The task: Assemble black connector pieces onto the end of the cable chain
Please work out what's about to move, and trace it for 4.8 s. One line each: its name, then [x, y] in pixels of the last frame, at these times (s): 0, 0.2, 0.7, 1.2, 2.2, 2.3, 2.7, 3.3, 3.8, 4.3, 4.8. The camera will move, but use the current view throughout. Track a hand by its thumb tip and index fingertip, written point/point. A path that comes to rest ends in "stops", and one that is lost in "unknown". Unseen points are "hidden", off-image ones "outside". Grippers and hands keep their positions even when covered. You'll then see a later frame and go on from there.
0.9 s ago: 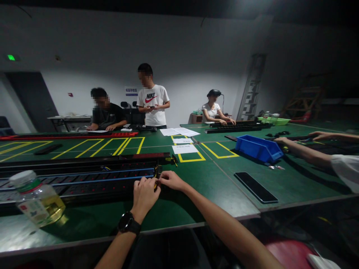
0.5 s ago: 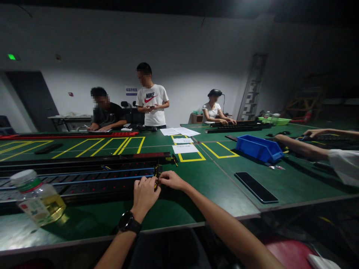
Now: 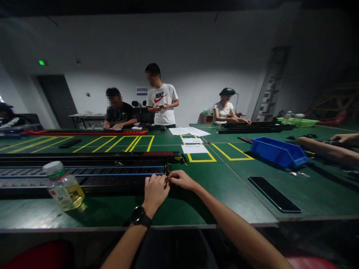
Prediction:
left hand: [167, 183]/[167, 182] [167, 183]/[166, 182] [167, 182]/[167, 181] [166, 182]/[167, 181] [166, 176]/[167, 178] [166, 175]/[167, 177] [163, 174]/[166, 175] [160, 176]/[164, 177] [164, 181]/[164, 184] stops
right hand: [170, 181]/[168, 182] [170, 181]/[168, 182] [170, 181]/[168, 182] [169, 181]/[168, 182] [171, 178]/[171, 180] [170, 176]/[173, 180] [175, 173]/[179, 178] [176, 170]/[179, 173] [176, 171]/[175, 169] [171, 178]/[167, 169] [176, 171]/[174, 168]

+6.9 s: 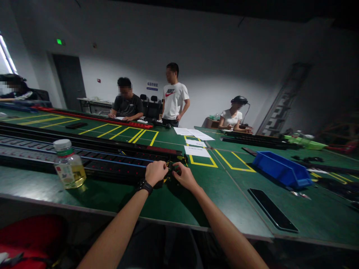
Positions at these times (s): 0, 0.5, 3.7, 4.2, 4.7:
left hand: [167, 168]/[166, 170] [167, 168]/[166, 170] [168, 159]/[164, 170] stops

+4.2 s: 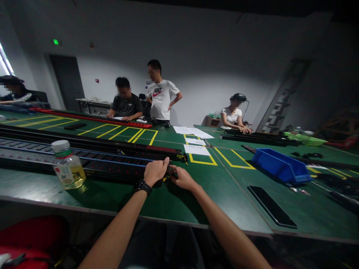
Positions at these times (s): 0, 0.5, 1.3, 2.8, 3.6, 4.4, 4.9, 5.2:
black plastic connector end piece: hidden [172, 173] [172, 173] [171, 173] [177, 178] [179, 169] [177, 171] [177, 174]
left hand: [169, 159]/[164, 169] [168, 159]/[164, 168] [168, 160]/[164, 168] [167, 161]/[164, 167] [165, 170]/[168, 169] [165, 171]/[167, 171] [164, 171]/[168, 170] [161, 171]/[166, 171]

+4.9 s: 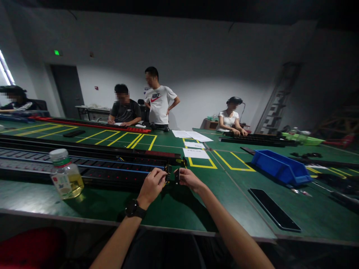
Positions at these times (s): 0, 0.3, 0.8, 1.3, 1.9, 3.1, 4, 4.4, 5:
left hand: [163, 177]/[168, 175] [161, 177]/[166, 176] [164, 176]/[167, 176] [162, 176]/[164, 178] [164, 177]/[163, 180] [163, 176]/[162, 180] [166, 180]/[166, 183] stops
right hand: [174, 176]/[175, 174] [173, 176]/[176, 176] [181, 178]/[178, 176] [182, 177]/[179, 178] [170, 183]/[167, 182] [169, 184]/[168, 184] [169, 184]/[168, 183] [171, 182]/[168, 181] [181, 179]/[180, 179]

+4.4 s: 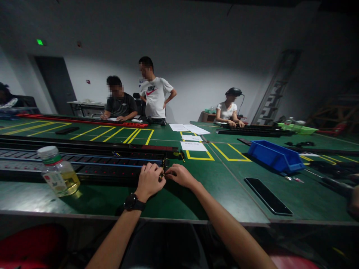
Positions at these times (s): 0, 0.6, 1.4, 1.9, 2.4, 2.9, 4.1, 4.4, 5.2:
black plastic connector end piece: hidden [176, 176] [174, 178] [173, 178] [172, 179] [168, 182] [167, 177] stops
right hand: [168, 176]/[166, 174] [178, 172]/[178, 172] unknown

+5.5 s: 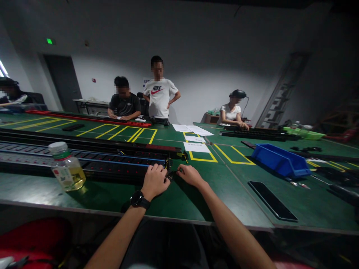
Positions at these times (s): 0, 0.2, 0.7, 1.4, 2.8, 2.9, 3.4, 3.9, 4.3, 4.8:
left hand: [167, 178]/[166, 176] [167, 178]/[166, 176] [164, 164]/[164, 165] stops
right hand: [178, 173]/[177, 171] [179, 168]/[173, 162] [174, 167]/[171, 165] [172, 169]/[170, 168] [167, 167]/[169, 167] [167, 167]/[169, 167] [168, 167]/[170, 169] [167, 167]/[170, 169] [167, 167]/[170, 169] [173, 157]/[169, 154]

